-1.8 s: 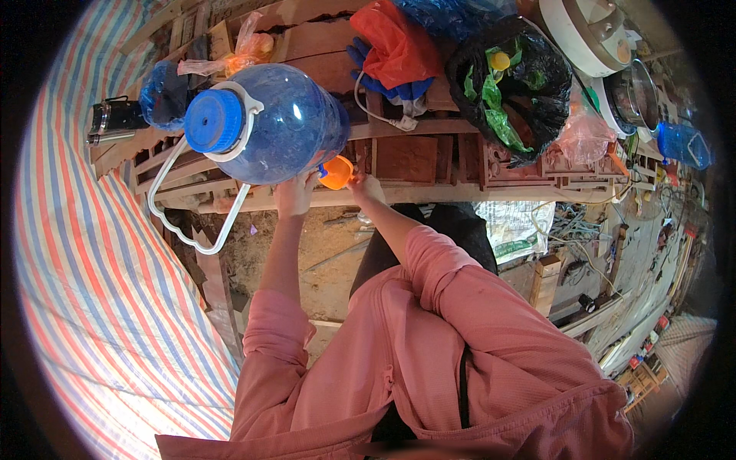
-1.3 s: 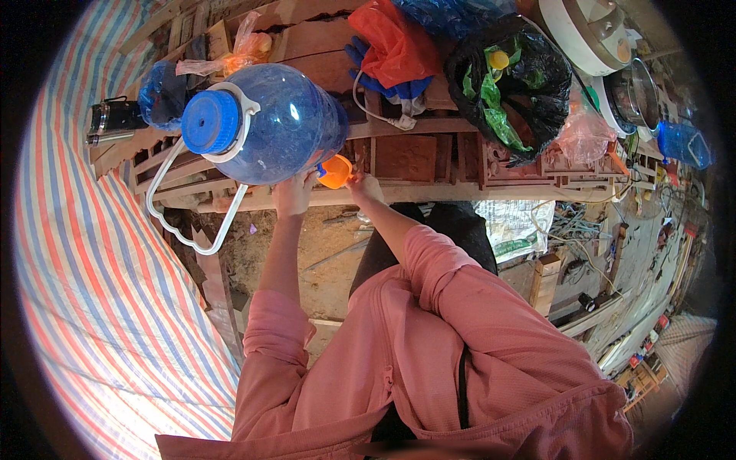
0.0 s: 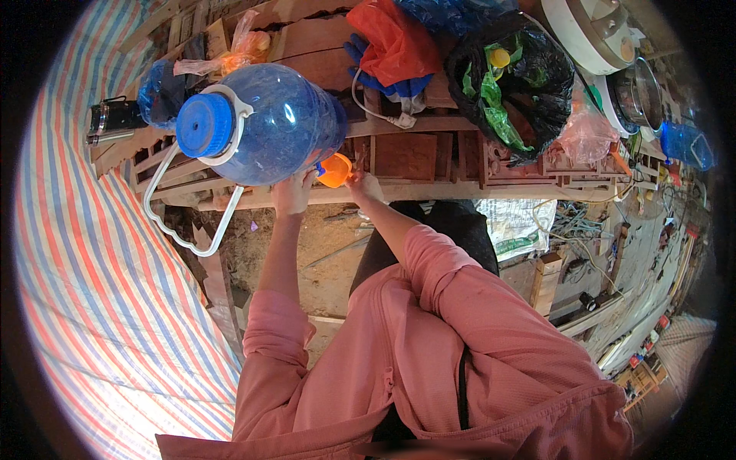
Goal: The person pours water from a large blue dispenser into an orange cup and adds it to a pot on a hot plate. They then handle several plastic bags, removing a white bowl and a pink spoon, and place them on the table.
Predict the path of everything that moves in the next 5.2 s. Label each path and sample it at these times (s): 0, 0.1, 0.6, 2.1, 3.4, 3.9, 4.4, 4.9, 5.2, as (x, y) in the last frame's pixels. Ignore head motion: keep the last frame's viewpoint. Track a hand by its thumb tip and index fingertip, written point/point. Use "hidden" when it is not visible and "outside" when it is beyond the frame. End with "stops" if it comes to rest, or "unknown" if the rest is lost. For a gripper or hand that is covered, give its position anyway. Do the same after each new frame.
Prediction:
orange plastic cup: (333, 170) (333, 170) (333, 170) (333, 169) (399, 190) (657, 159) (671, 114) (671, 105) (670, 100)
left hand: (313, 172)/(309, 167) (312, 173)/(309, 168) (313, 174)/(309, 167) (316, 173)/(310, 169) (300, 164)/(302, 159) (295, 182)/(286, 179) (361, 257)/(354, 256) (382, 257)/(377, 255) (382, 253)/(379, 252)
right hand: (343, 179)/(351, 180) (343, 179)/(350, 180) (341, 177)/(347, 174) (342, 177)/(348, 176) (424, 202)/(424, 206) (662, 186)/(657, 181) (677, 130)/(678, 131) (676, 119)/(678, 119) (675, 114)/(677, 114)

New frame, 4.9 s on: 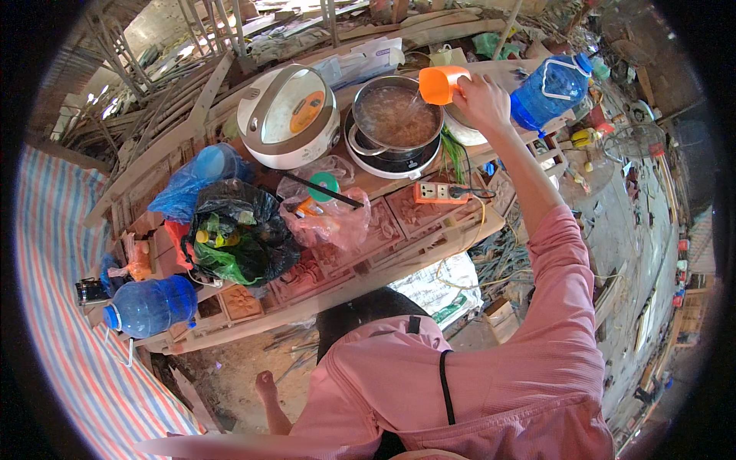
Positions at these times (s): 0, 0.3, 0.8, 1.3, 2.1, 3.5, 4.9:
orange plastic cup: (442, 85) (437, 82) (446, 85) (374, 225) (319, 285) (273, 314) (262, 319)
glass pot lid: (461, 115) (461, 115) (461, 115) (461, 115) (461, 115) (469, 70) (394, 112)
left hand: (268, 373)/(268, 373) (269, 371)/(269, 370) (272, 371)/(272, 371) (311, 323)/(288, 297) (345, 306)/(301, 268) (295, 323)/(249, 307) (287, 327)/(239, 311)
right hand: (459, 92)/(465, 89) (454, 89)/(460, 86) (466, 94)/(470, 97) (403, 231)/(405, 229) (444, 158)/(446, 153) (484, 56)/(479, 49) (399, 104)/(395, 84)

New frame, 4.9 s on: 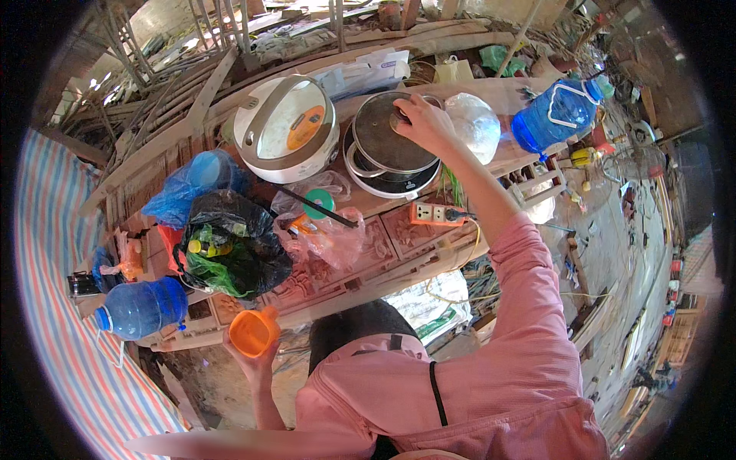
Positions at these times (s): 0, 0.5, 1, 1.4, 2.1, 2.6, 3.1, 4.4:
orange plastic cup: (252, 332) (262, 313) (294, 309) (353, 277) (485, 216) (465, 140) (456, 118) (496, 229)
glass pot lid: (396, 131) (399, 132) (399, 132) (399, 132) (401, 133) (390, 93) (384, 104) (402, 131)
left hand: (277, 341)/(229, 323) (287, 323)/(243, 299) (316, 330)/(279, 291) (345, 307)/(320, 237) (394, 123)/(408, 115) (380, 79)/(391, 65) (376, 92)/(382, 77) (399, 123)/(404, 109)
right hand: (401, 123)/(399, 102) (350, 254)/(345, 231) (332, 311)/(329, 292) (381, 296)/(377, 291) (492, 243)/(491, 249) (465, 157)/(471, 153) (461, 136)/(465, 134) (500, 252)/(499, 251)

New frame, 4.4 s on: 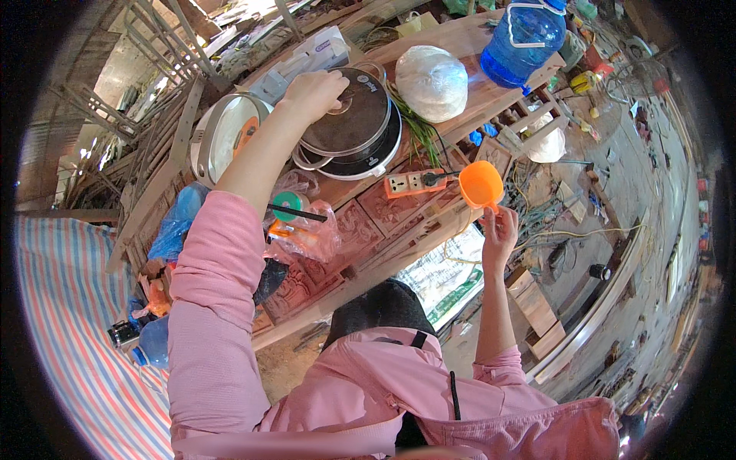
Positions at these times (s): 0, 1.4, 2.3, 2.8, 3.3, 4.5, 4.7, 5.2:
orange plastic cup: (481, 184) (494, 163) (603, 149) (584, 153) outside outside stops
left hand: (336, 103)/(338, 87) (235, 349)/(231, 344) (228, 340)/(227, 340) (289, 384)/(285, 385) (292, 374)/(284, 373) (309, 388)/(298, 387) (320, 406)/(312, 406) (333, 405)/(321, 405)
right hand: (490, 210)/(490, 208) (505, 207)/(508, 188) (604, 164)/(608, 160) (600, 141)/(596, 142) (581, 27)/(575, 18) (448, 81)/(441, 70) (439, 88)/(431, 82) (424, 82)/(433, 79)

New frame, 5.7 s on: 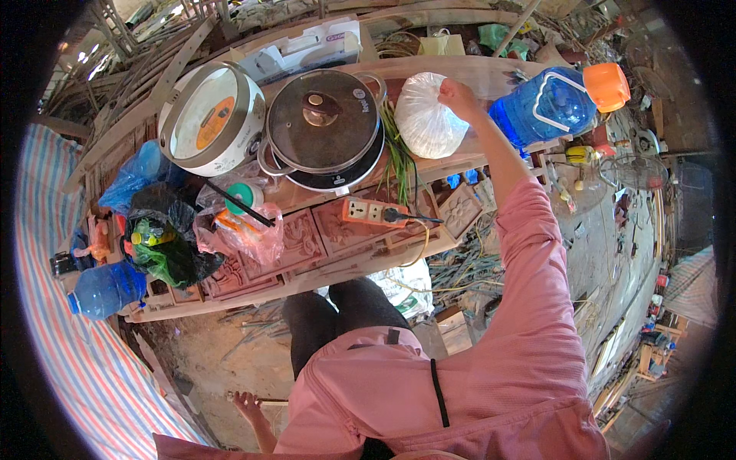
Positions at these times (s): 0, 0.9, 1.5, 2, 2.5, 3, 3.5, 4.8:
left hand: (247, 394)/(235, 391) (246, 391)/(232, 387) (248, 388)/(233, 384) (252, 387)/(238, 384) (258, 390)/(244, 389) (253, 381)/(240, 379) (249, 379)/(237, 376) (234, 355)/(226, 347)
right hand: (437, 99)/(440, 92) (439, 106)/(442, 104) (426, 120)/(430, 97) (435, 103)/(441, 104) (429, 116)/(439, 103) (423, 120)/(437, 99) (431, 129)/(441, 105) (339, 219)/(343, 216)

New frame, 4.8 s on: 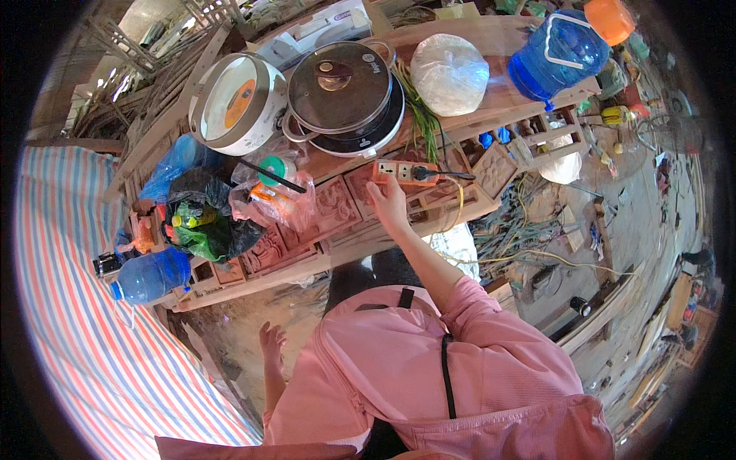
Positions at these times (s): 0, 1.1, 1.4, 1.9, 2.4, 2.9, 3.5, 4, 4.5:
glass pot lid: (338, 87) (338, 87) (338, 87) (338, 87) (337, 88) (322, 27) (338, 87) (338, 87) (325, 93)
left hand: (276, 329)/(268, 322) (277, 322)/(291, 332) (277, 322)/(293, 330) (279, 324)/(292, 329) (295, 339)/(307, 340) (301, 348)/(313, 348) (302, 348)/(314, 348) (305, 348)/(316, 348) (301, 343)/(310, 342)
right hand: (370, 183)/(375, 180) (387, 199)/(389, 196) (384, 202)/(388, 200) (375, 130)/(383, 116) (331, 76)/(338, 60) (322, 1)/outside (338, 71)/(341, 54) (337, 74)/(340, 57) (327, 70)/(321, 50)

